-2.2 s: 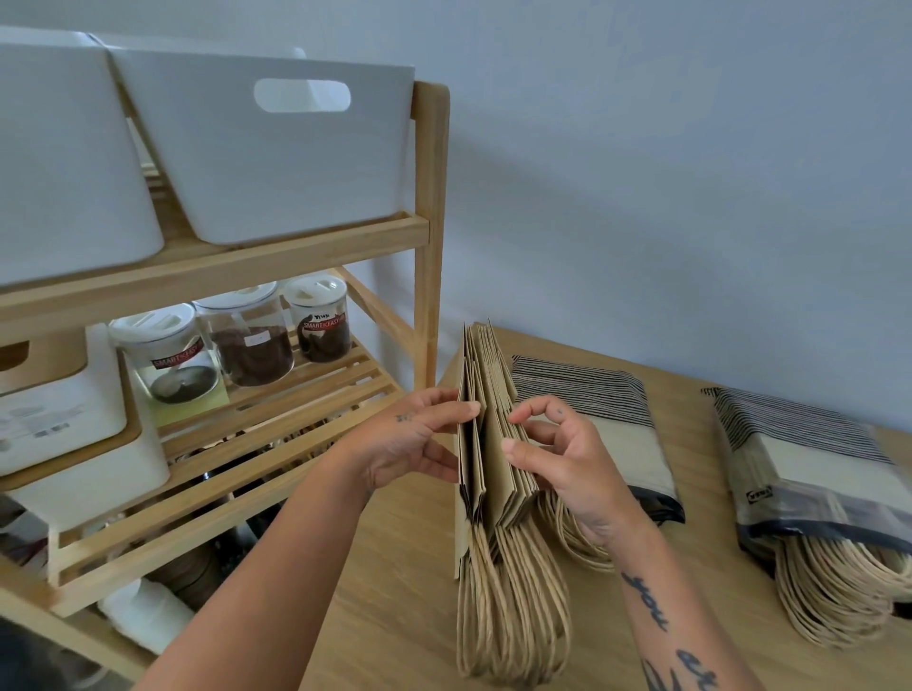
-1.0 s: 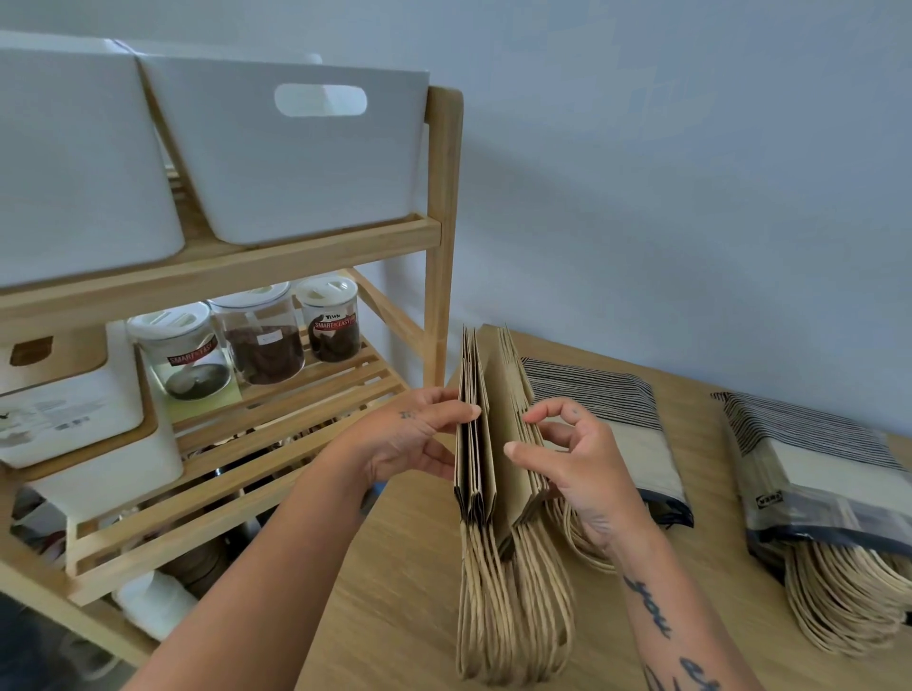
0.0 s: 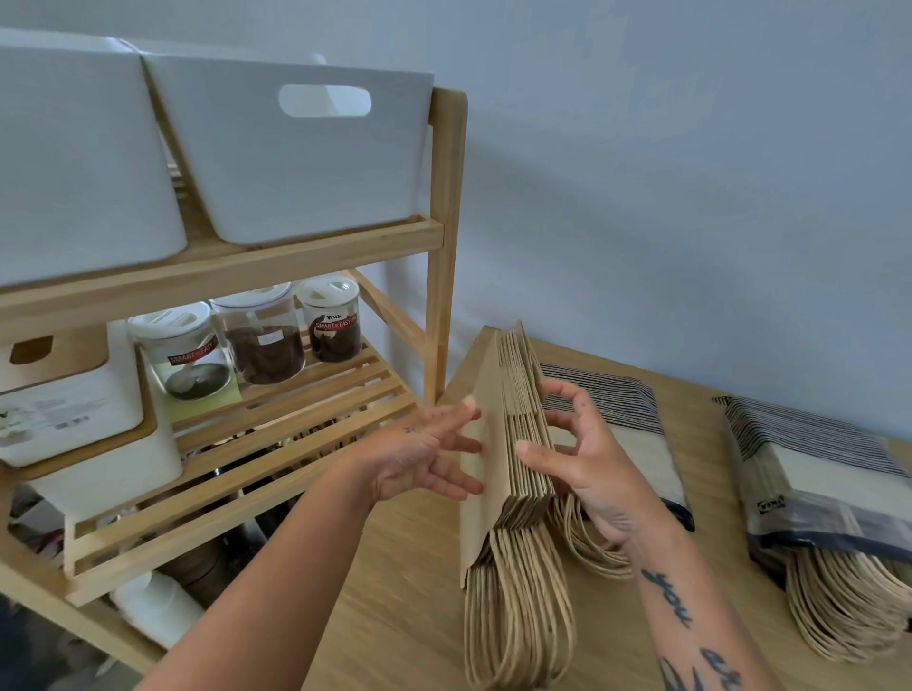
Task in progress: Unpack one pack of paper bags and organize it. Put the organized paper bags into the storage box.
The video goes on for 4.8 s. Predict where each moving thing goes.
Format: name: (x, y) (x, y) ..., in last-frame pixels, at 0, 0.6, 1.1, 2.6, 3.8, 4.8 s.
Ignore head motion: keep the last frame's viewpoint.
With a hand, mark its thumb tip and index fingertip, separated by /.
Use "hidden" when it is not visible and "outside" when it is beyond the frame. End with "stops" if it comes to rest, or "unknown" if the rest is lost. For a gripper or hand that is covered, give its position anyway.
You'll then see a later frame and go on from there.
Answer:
stack of large brown paper bags: (509, 459) (511, 466) (512, 470) outside outside outside
left hand: (481, 409)/(490, 416) (499, 488)/(478, 449) (497, 521)/(474, 473) (304, 41)/outside outside outside
right hand: (511, 445)/(530, 383) (502, 394)/(511, 406) (520, 452)/(496, 403) (470, 39)/outside outside (99, 158)/(79, 119)

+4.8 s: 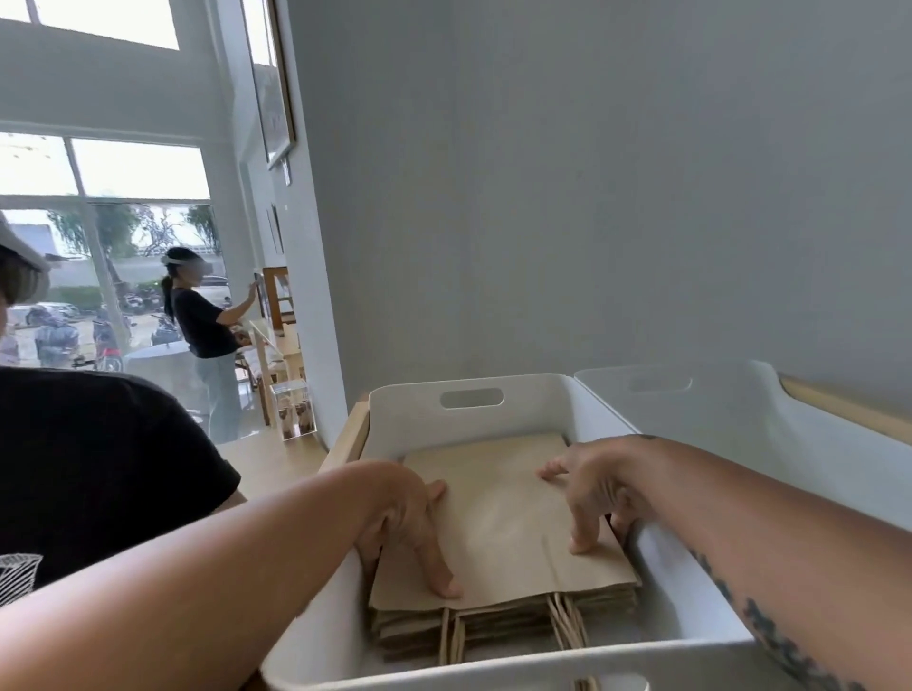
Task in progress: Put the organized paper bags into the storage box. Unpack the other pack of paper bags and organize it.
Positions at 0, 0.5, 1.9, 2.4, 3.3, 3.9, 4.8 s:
stack of large brown paper bags: (499, 534) (497, 537) (469, 550) hidden hidden hidden hidden
left hand: (447, 593)/(445, 485) (448, 601)/(436, 512) (470, 438)/(466, 411) outside unknown
right hand: (573, 541)/(538, 465) (577, 561)/(545, 480) (828, 474)/(775, 424) unknown

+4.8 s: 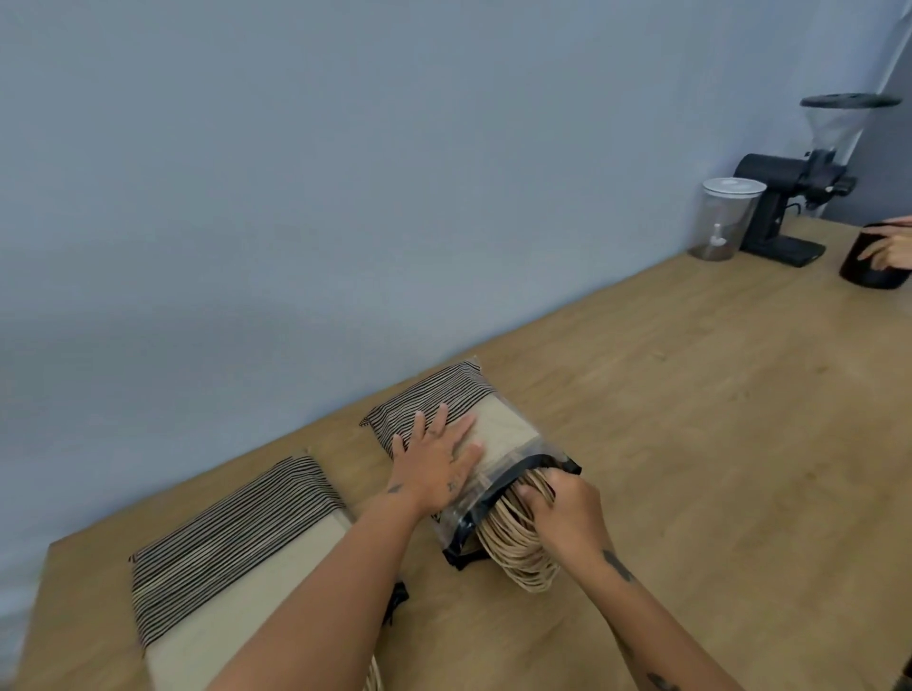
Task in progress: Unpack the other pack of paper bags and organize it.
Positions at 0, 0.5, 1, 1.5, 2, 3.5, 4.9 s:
stack of small brown paper bags: hidden hidden (499, 474) (502, 493) (523, 534) (529, 596) outside
left hand: (481, 440)/(473, 407) (483, 443)/(473, 408) (502, 440)/(484, 411) (481, 440)/(458, 410) (480, 451)/(460, 421) (533, 630)/(456, 558) outside
right hand: (521, 478)/(535, 502) (515, 507)/(539, 522) (542, 516)/(554, 530) (563, 535)/(559, 548) (598, 624)/(603, 639) (570, 597)/(569, 523) outside

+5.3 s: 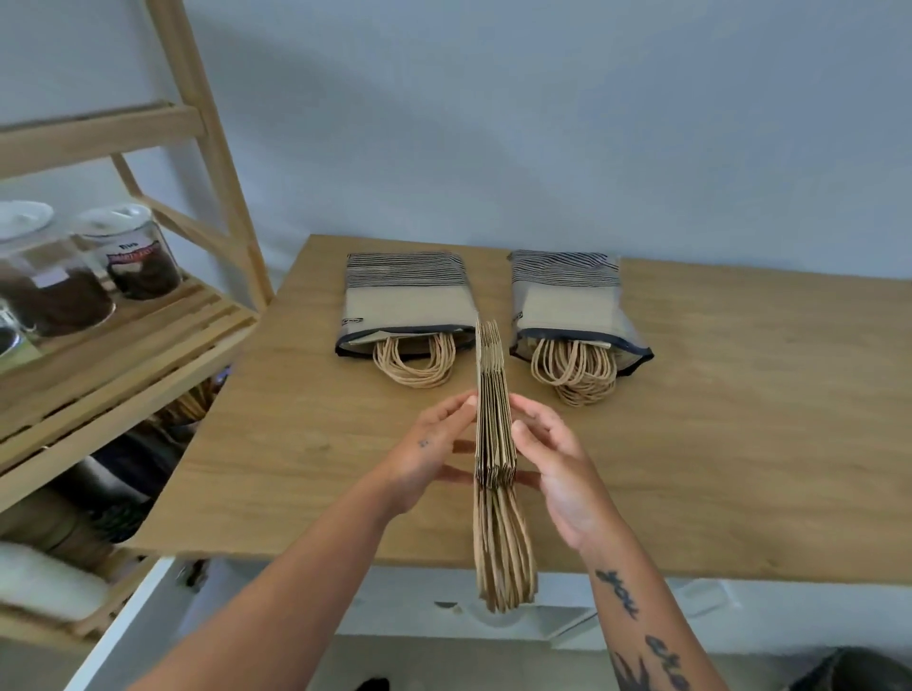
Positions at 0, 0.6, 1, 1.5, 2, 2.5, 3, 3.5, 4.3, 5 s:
stack of small brown paper bags: (493, 427) (501, 419) (498, 417) (514, 423) stops
left hand: (482, 396)/(497, 394) (524, 388)/(507, 391) (508, 389)/(503, 391) (515, 388)/(506, 387) (516, 389)/(500, 386) (519, 388)/(507, 392) (522, 387)/(510, 394) (519, 387)/(511, 395) stops
right hand: (507, 427)/(499, 399) (515, 422)/(509, 393) (523, 417)/(529, 386) (547, 425)/(532, 404) (525, 425)/(533, 409) (512, 438)/(540, 415) (507, 435)/(536, 412) (524, 436)/(532, 409) (506, 431)/(527, 419) (510, 431)/(525, 417)

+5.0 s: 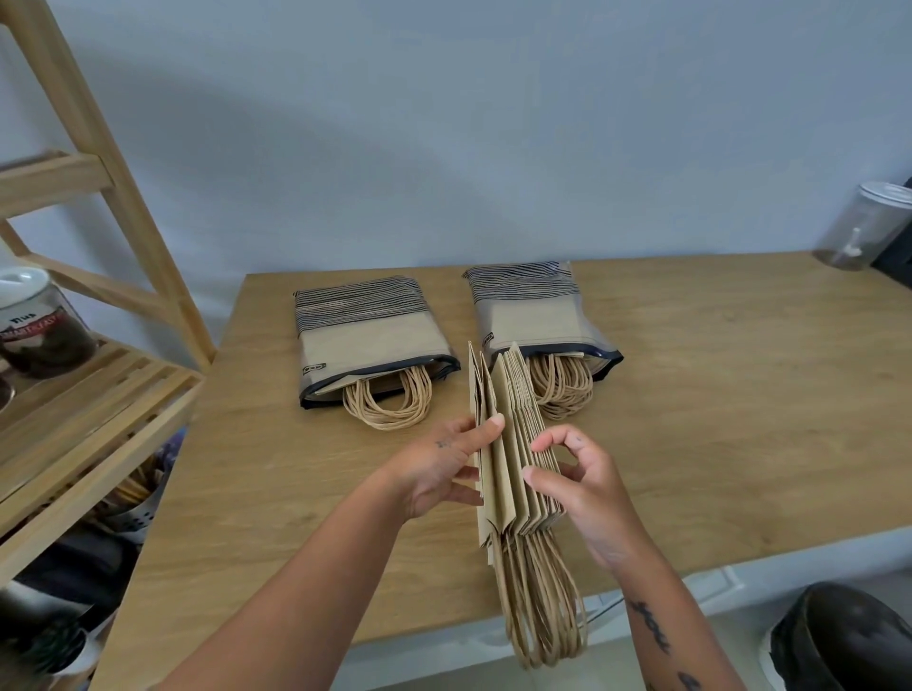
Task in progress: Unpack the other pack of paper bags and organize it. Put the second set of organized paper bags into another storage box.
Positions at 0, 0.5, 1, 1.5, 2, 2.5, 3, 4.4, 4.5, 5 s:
stack of small brown paper bags: (513, 459) (517, 461) (518, 460) (518, 463) (537, 455) (274, 241) outside outside outside outside
left hand: (511, 419)/(503, 430) (501, 423)/(508, 434) (496, 452)/(498, 433) (518, 521)/(503, 444) (541, 503)/(510, 416) (288, 306)/(226, 194) outside outside outside outside
right hand: (517, 471)/(530, 455) (510, 474)/(527, 451) (524, 472)/(530, 438) (536, 473)/(516, 440) (589, 488)/(564, 428) (319, 314)/(306, 188) outside outside outside outside

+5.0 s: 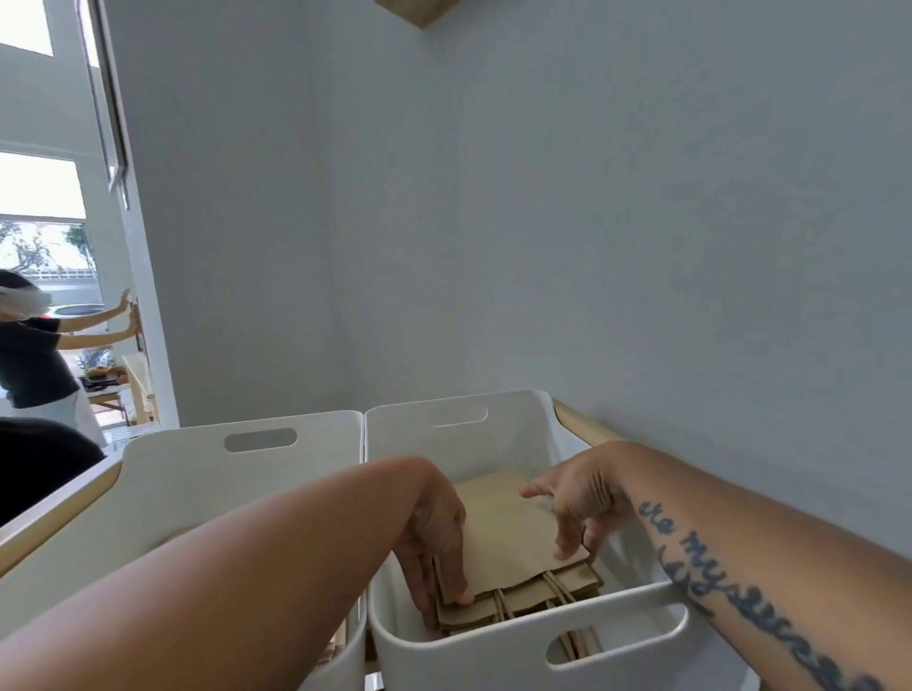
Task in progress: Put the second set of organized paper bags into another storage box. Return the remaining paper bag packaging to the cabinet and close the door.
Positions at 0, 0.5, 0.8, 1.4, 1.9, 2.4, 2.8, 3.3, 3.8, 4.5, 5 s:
left hand: (457, 597)/(451, 558) (452, 583)/(456, 525) (457, 579)/(461, 497) (460, 466)/(450, 411) (775, 450)/(712, 348) unknown
right hand: (557, 552)/(515, 489) (573, 542)/(534, 505) (577, 538)/(533, 498) (552, 498)/(554, 463) outside unknown

